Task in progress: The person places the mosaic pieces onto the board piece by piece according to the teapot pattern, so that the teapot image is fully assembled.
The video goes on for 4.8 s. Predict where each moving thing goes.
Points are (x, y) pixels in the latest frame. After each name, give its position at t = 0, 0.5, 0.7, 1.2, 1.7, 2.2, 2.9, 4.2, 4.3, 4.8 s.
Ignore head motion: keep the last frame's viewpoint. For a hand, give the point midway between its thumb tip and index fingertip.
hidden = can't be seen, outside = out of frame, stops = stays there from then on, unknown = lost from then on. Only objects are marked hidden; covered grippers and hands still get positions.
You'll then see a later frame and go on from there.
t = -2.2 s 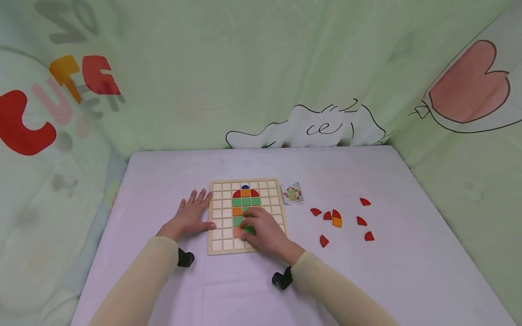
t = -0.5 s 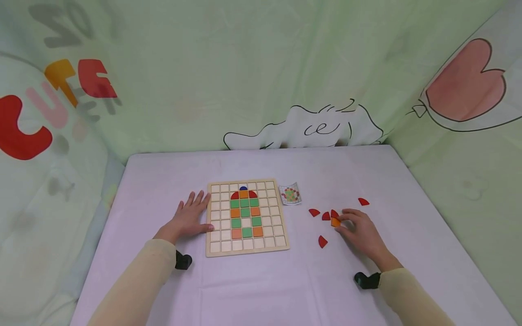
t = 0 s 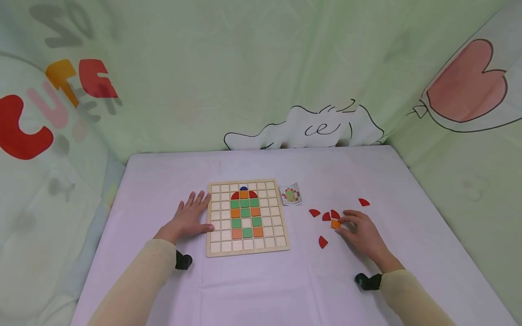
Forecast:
orange square tile: (335, 225) (321, 220) (307, 217) (276, 217) (254, 219) (247, 221) stops
right hand: (349, 226) (334, 220) (321, 218) (289, 217) (267, 220) (260, 222) (260, 223) (284, 219) (291, 218) (321, 214)

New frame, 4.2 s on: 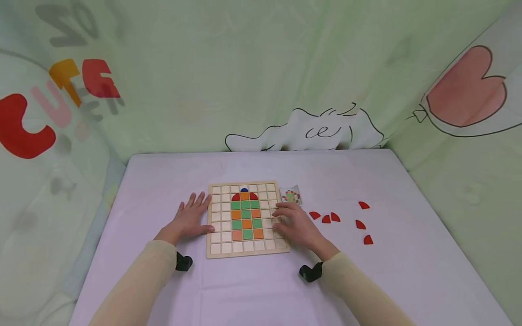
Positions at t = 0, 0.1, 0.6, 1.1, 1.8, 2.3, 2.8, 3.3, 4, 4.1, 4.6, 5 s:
red quarter-circle tile: (315, 215) (315, 215) (315, 215) (315, 215) (315, 216) (305, 211) (284, 205) (270, 203) (265, 203) stops
right hand: (285, 221) (292, 220) (321, 216) (327, 215) (326, 217) (316, 213) (296, 206) (282, 205) (276, 205) stops

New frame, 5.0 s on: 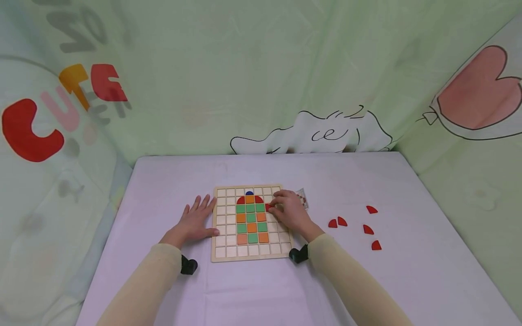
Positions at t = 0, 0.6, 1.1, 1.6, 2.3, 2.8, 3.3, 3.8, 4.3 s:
red quarter-circle tile: (342, 221) (342, 221) (342, 221) (342, 221) (342, 222) (341, 221) (342, 220) (319, 212) (289, 212)
right hand: (282, 209) (286, 207) (308, 209) (343, 215) (349, 223) (353, 222) (352, 220) (330, 213) (301, 212)

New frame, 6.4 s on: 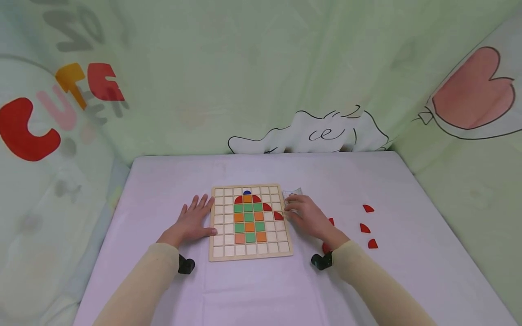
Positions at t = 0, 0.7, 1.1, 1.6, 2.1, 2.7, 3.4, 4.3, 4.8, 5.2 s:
red quarter-circle tile: (365, 228) (365, 228) (365, 228) (365, 228) (364, 227) (362, 228) (359, 230) (357, 231) (344, 226) (312, 224)
right hand: (298, 213) (348, 220) (376, 221) (378, 231) (376, 231) (374, 232) (372, 230) (366, 234) (355, 227) (323, 225)

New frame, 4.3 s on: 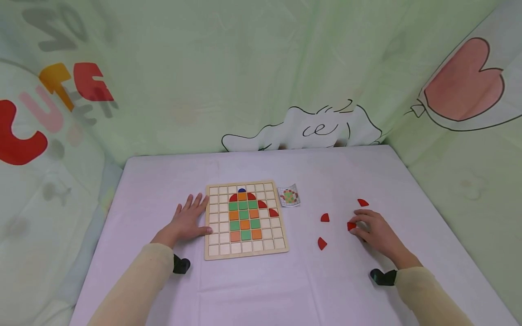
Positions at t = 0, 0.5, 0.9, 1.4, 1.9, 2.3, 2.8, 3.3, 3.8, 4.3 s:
red quarter-circle tile: (352, 225) (339, 221) (307, 220) (279, 221) (276, 222) stops
right hand: (361, 228) (350, 222) (318, 221) (290, 223) (286, 222) (287, 221) (286, 221) (295, 221) (326, 225) (334, 238)

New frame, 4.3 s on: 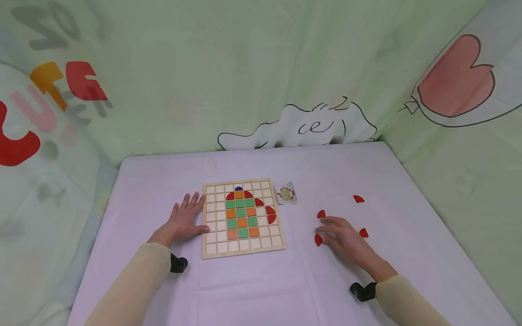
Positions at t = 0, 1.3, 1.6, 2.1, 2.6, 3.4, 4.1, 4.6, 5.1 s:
red quarter-circle tile: (318, 240) (313, 232) (311, 232) (311, 231) (308, 231) (269, 231) (264, 231) stops
right hand: (331, 235) (325, 230) (322, 227) (323, 232) (319, 233) (281, 232) (275, 231) (276, 229) (279, 227)

